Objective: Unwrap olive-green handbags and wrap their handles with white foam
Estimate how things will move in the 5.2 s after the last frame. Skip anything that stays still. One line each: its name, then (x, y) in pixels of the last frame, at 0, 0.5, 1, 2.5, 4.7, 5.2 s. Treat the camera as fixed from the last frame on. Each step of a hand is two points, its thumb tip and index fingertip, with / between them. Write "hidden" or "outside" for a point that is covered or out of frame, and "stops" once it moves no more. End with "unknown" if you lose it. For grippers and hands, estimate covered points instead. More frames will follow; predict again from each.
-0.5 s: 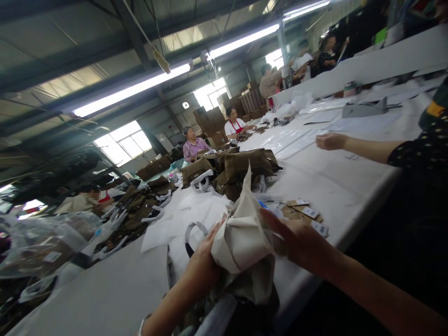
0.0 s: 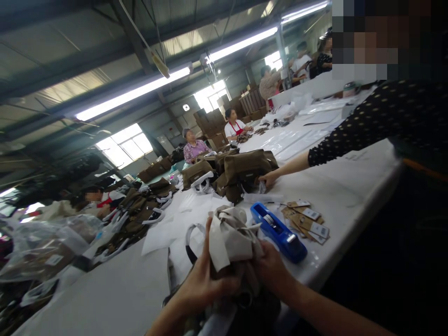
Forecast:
olive-green handbag: (238, 306) (227, 307) (232, 323) (227, 328) (225, 298) (225, 305)
grey stuffing paper sheet: (231, 238) (226, 262) (221, 290) (219, 295) hidden hidden
right hand: (239, 250)/(235, 255) (240, 286)/(225, 281) (247, 290)/(245, 286) (226, 259)/(229, 259) outside unknown

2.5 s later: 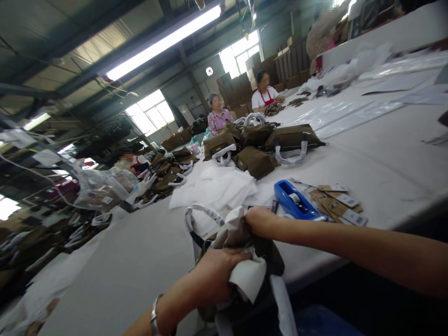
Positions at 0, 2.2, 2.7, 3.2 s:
olive-green handbag: (245, 275) (241, 254) (242, 259) (243, 265)
right hand: (246, 224)/(248, 225) (231, 306)/(254, 288) unknown

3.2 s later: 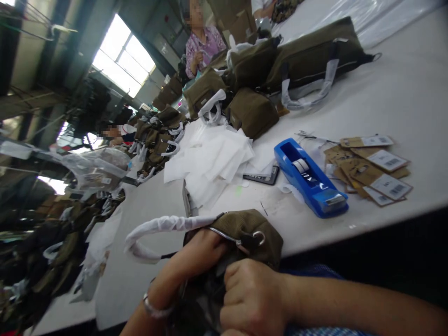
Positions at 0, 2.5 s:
olive-green handbag: (224, 261) (248, 226)
grey stuffing paper sheet: (140, 233) (150, 251)
left hand: (232, 239)/(237, 234) (164, 256)/(168, 249)

